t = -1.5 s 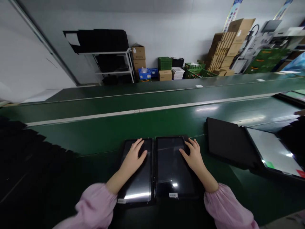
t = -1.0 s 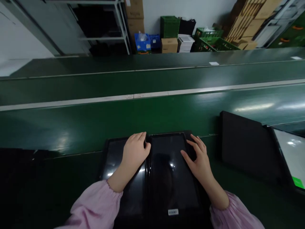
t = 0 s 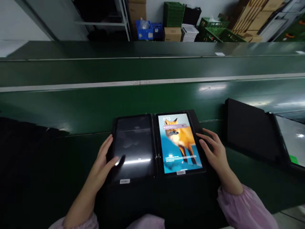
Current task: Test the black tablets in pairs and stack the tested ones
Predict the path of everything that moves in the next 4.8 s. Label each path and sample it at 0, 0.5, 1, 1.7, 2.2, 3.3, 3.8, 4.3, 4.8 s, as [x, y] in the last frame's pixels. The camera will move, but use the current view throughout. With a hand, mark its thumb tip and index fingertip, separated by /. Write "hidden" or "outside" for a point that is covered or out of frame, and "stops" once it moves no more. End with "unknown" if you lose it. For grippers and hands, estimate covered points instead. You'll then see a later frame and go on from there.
left hand: [116, 153]/[111, 135] [128, 158]/[114, 131] [116, 147]/[99, 133] [123, 173]/[107, 141] [125, 162]/[105, 136] [124, 158]/[111, 139] [129, 163]/[135, 150] [127, 161]/[133, 149] [121, 159]/[126, 143]
right hand: [199, 141]/[193, 137] [194, 161]/[183, 161] [189, 163]/[181, 166] [186, 163]/[179, 168] [190, 162]/[181, 165] [190, 160]/[179, 164] [189, 159]/[178, 163] [190, 159]/[180, 164] [191, 162]/[182, 167]

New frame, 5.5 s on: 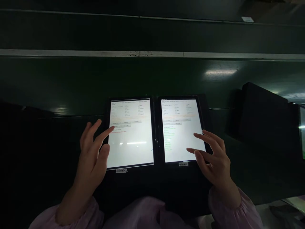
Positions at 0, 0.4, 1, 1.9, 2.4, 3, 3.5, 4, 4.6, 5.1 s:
left hand: [107, 142]/[114, 129] [102, 140]/[111, 127] [100, 138]/[109, 127] unknown
right hand: [195, 148]/[187, 150] [194, 155]/[185, 158] [198, 148]/[187, 144] [214, 147]/[201, 140] [202, 134]/[192, 131] [199, 125]/[190, 120] [196, 130]/[187, 127] [188, 132]/[179, 127] [199, 126]/[190, 120] [197, 120]/[187, 118]

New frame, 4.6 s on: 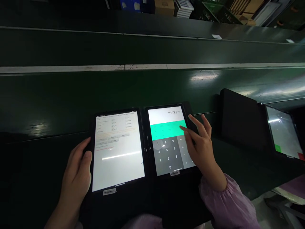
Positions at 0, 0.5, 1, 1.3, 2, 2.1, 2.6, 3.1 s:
left hand: [89, 148]/[90, 138] [81, 147]/[89, 139] stops
right hand: [185, 131]/[176, 127] [182, 126]/[173, 125] [172, 124]/[164, 120] [174, 123]/[166, 120] [155, 145]/[148, 142] [163, 135]/[160, 138] [171, 123]/[166, 115] [175, 121]/[167, 115]

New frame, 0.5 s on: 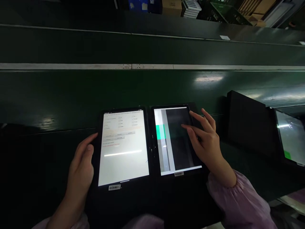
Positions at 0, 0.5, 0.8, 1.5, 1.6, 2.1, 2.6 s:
right hand: [188, 127]/[179, 126] [178, 125]/[170, 120] [180, 124]/[171, 120] [160, 145]/[153, 141] [169, 135]/[165, 138] [177, 124]/[172, 115] [181, 121]/[173, 116]

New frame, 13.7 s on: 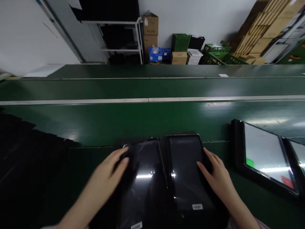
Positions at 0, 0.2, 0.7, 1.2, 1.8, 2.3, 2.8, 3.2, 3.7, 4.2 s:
black tablet: hidden [142, 181] [142, 174] [140, 182] [143, 181] [137, 171] [137, 170] [138, 165] [139, 157] [139, 157]
black tablet: [191, 172] [193, 173] [191, 173] [189, 174] [189, 172] [188, 172] [186, 171] [188, 166] [186, 158] [186, 158]
right hand: [199, 160]/[202, 148] [196, 149]/[199, 141] [201, 154]/[200, 143] [199, 155]/[196, 144] [207, 158]/[201, 156] [207, 154]/[200, 150] [204, 206]/[193, 206] [209, 171]/[205, 155] [206, 189]/[196, 193] [206, 181]/[193, 180]

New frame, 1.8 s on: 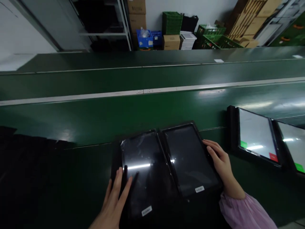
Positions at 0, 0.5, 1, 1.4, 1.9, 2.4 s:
black tablet: [147, 172] [140, 164] [141, 162] [141, 158] [141, 151] [141, 151]
black tablet: [190, 159] [189, 159] [188, 158] [189, 154] [187, 147] [187, 147]
left hand: [130, 214]/[126, 175] [121, 193]/[115, 166] [119, 161]/[107, 144] [119, 170]/[108, 153] [123, 168]/[112, 147] [128, 160]/[110, 146]
right hand: [207, 145]/[200, 143] [206, 141]/[199, 138] [205, 186]/[195, 187] [208, 155]/[204, 142] [207, 172]/[198, 176] [206, 165]/[195, 165]

